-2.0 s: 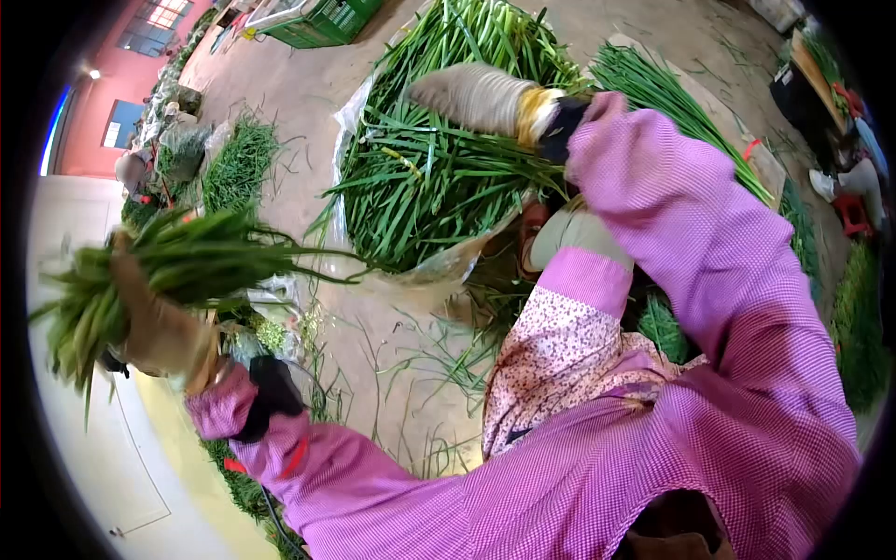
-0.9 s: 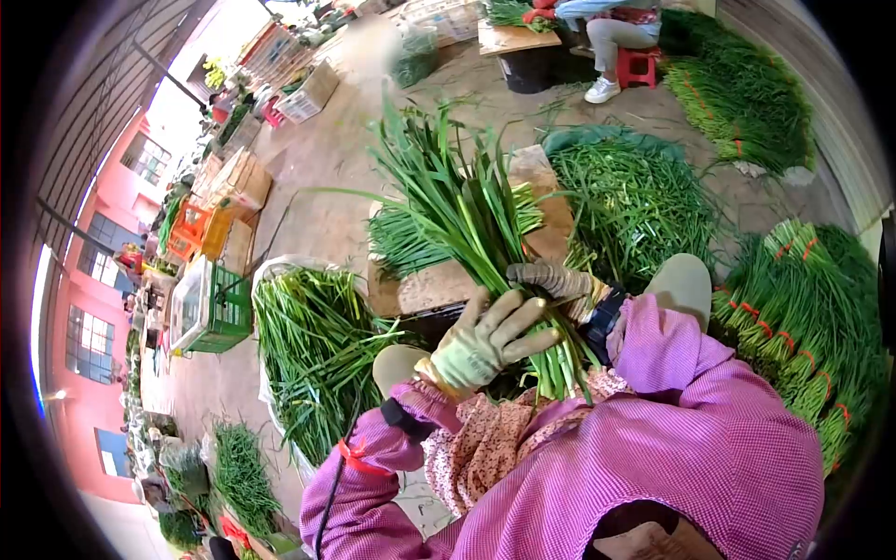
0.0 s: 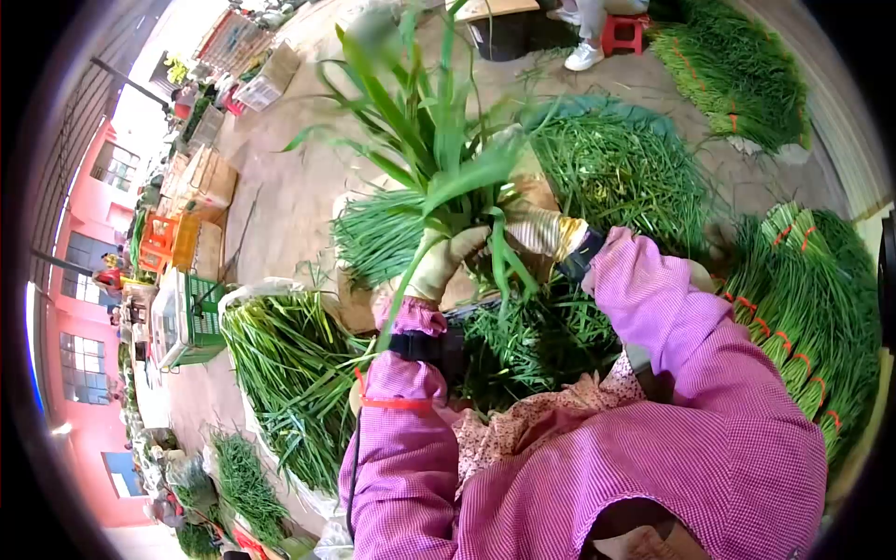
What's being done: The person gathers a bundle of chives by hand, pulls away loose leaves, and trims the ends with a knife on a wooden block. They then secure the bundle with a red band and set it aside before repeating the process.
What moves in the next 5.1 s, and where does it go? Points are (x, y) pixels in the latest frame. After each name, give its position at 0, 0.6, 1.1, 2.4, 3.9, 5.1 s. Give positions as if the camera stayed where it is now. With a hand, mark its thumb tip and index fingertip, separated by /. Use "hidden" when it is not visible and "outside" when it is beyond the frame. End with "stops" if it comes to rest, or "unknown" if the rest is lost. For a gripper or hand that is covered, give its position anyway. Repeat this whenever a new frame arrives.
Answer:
bunch of green chives: (445, 189) (422, 170) (528, 370) (512, 370) (531, 360) (518, 370)
left hand: (487, 231)/(483, 206) (458, 248)/(479, 227) (517, 320)/(549, 304) (518, 416)/(525, 398) (540, 409)/(540, 379) (527, 403)/(531, 388)
right hand: (483, 207)/(466, 204) (461, 214)/(445, 185) (517, 390)/(501, 390) (599, 231)/(600, 224) (616, 194)/(609, 195) (626, 224)/(622, 214)

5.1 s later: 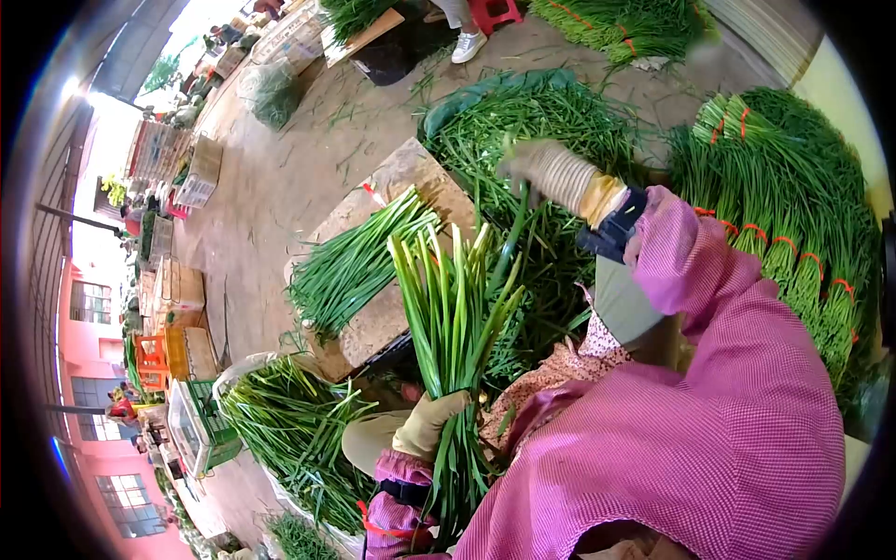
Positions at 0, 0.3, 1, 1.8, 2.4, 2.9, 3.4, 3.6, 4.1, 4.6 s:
bunch of green chives: (452, 364) (453, 362) (454, 364) (458, 369) (429, 371) (432, 368) (421, 362) (405, 352) (409, 361) (403, 364)
left hand: (468, 393)/(474, 378) (472, 393)/(480, 376) (468, 407)/(477, 383) (472, 404)/(480, 378) (434, 409)/(462, 376) (429, 408)/(463, 370) (419, 402)/(454, 359) (407, 395)/(436, 351) (413, 401)/(436, 394) (410, 401)/(434, 403)
right hand: (505, 189)/(503, 181) (471, 259)/(488, 267) (462, 231)/(463, 212) (457, 230)/(461, 216) (457, 205)/(476, 216) (446, 245)/(468, 260) (448, 101)/(461, 90) (466, 74)/(496, 73) (481, 257)/(485, 268) (448, 264)/(474, 301)

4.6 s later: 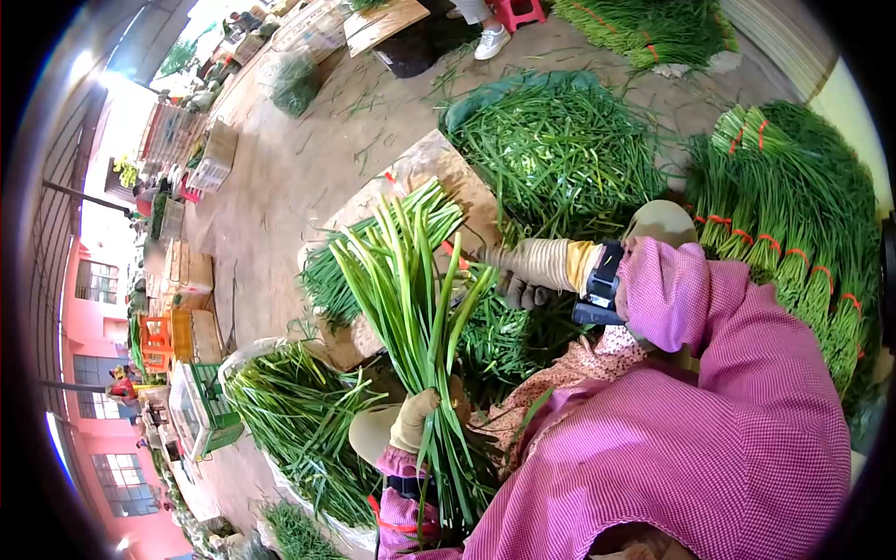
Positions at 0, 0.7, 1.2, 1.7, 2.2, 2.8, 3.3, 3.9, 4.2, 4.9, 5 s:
bunch of green chives: (424, 353) (443, 359) (413, 374) (411, 396) (470, 427) (484, 418) (489, 416) (492, 417) (499, 411) stops
left hand: (430, 391)/(454, 395) (445, 384)/(468, 362) (417, 397)/(438, 396) (406, 458)/(375, 420) (462, 496)/(400, 441) (475, 434)/(487, 411) (473, 423)/(475, 413) (459, 420)/(476, 407) (468, 417)/(482, 407) (461, 415)/(482, 400) (459, 414)/(479, 398)
right hand: (476, 254)/(499, 294) (481, 242)/(484, 253) (521, 76)/(545, 78) (423, 334)/(397, 346) (419, 367)/(399, 389) (449, 273)/(448, 279) (445, 340)/(450, 326) (428, 337)/(442, 324) (446, 336)/(455, 331) (477, 341)/(468, 308) (481, 371)/(467, 337)

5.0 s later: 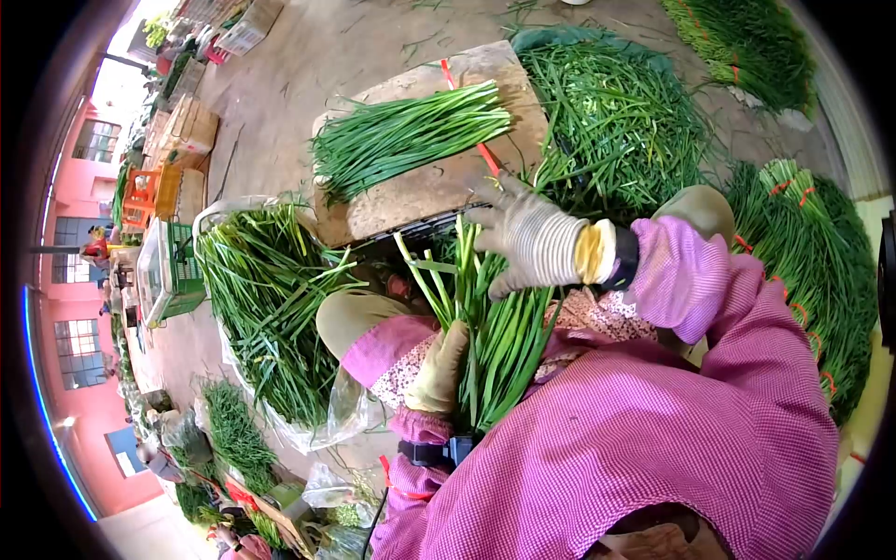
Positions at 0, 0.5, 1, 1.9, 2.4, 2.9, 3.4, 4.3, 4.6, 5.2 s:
left hand: (457, 320)/(479, 311) (481, 331)/(490, 316) (481, 332)/(482, 322) (477, 335)/(479, 328) (472, 331)/(479, 325) (464, 328)/(481, 330) (450, 324)/(477, 323) (486, 349)/(481, 322) (467, 347)/(477, 332) (468, 350)/(482, 332)
right hand: (498, 279)/(491, 238) (511, 173)/(517, 170) (527, 209)/(543, 200) (522, 254)/(526, 245) (604, 75)/(609, 72) (551, 188)/(552, 201) (529, 253)/(535, 265) (531, 183)/(537, 174) (543, 262)/(560, 288) (595, 123)/(606, 117)

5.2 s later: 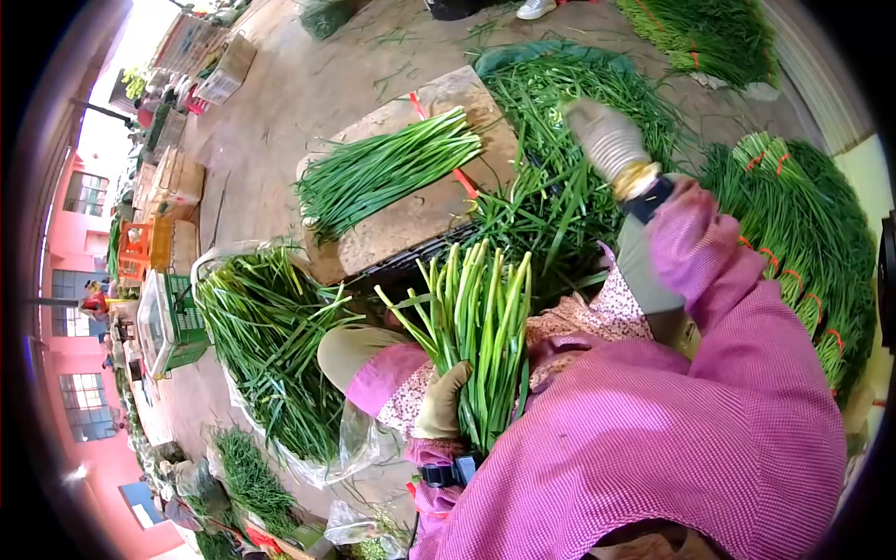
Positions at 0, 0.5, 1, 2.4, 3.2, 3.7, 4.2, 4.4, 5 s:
bunch of green chives: (483, 350) (472, 348) (451, 356) (467, 353) (448, 224) (563, 72) (540, 109) (543, 86) (495, 221)
left hand: (464, 363)/(475, 346) (469, 367)/(470, 344) (397, 338)/(413, 310) (432, 322)/(438, 325) (436, 288)/(428, 286) (471, 334)/(466, 326) (487, 295)/(464, 286) (408, 254)/(337, 209) (570, 226)/(486, 172)
right hand: (556, 132)/(567, 124) (482, 236)/(458, 264) (426, 255)/(413, 262) (422, 268)/(413, 270) (459, 40)/(442, 50) outside outside outside (399, 186)/(393, 141)

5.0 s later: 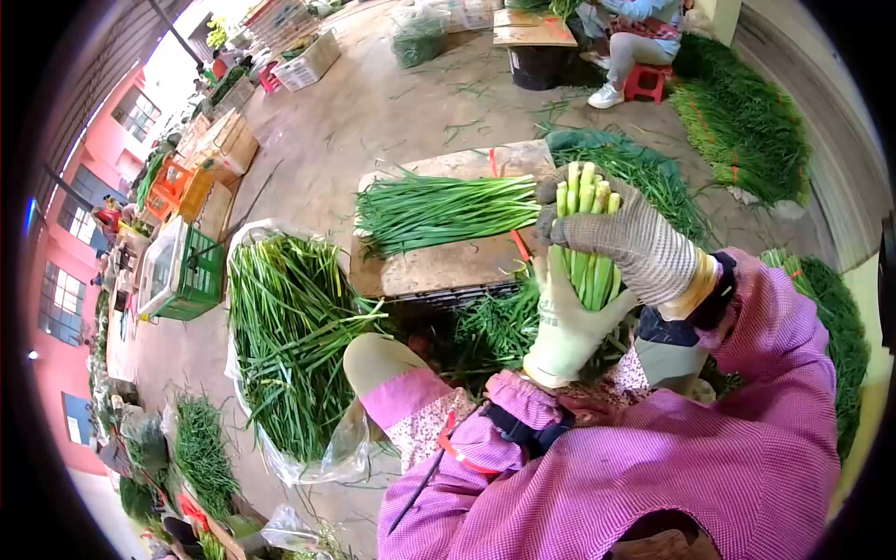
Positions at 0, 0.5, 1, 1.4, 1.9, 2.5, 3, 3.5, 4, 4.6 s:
bunch of green chives: (588, 273) (439, 133) (455, 208) (460, 209) (457, 215) (457, 216) (458, 217) (456, 216) (449, 227) (434, 226)
left hand: (631, 291)/(574, 237) (507, 101)/(489, 82) (481, 200)/(489, 174) (497, 215)/(493, 167) (496, 221)/(492, 169) unknown
right hand: (556, 224)/(549, 191) (628, 110)/(608, 97) (568, 202)/(568, 203) (556, 167)/(553, 174) (516, 177)/(516, 165) (551, 166)/(549, 158) (567, 167)/(564, 159) (530, 168)/(535, 169) (522, 174)/(523, 165) (494, 185)/(484, 161)

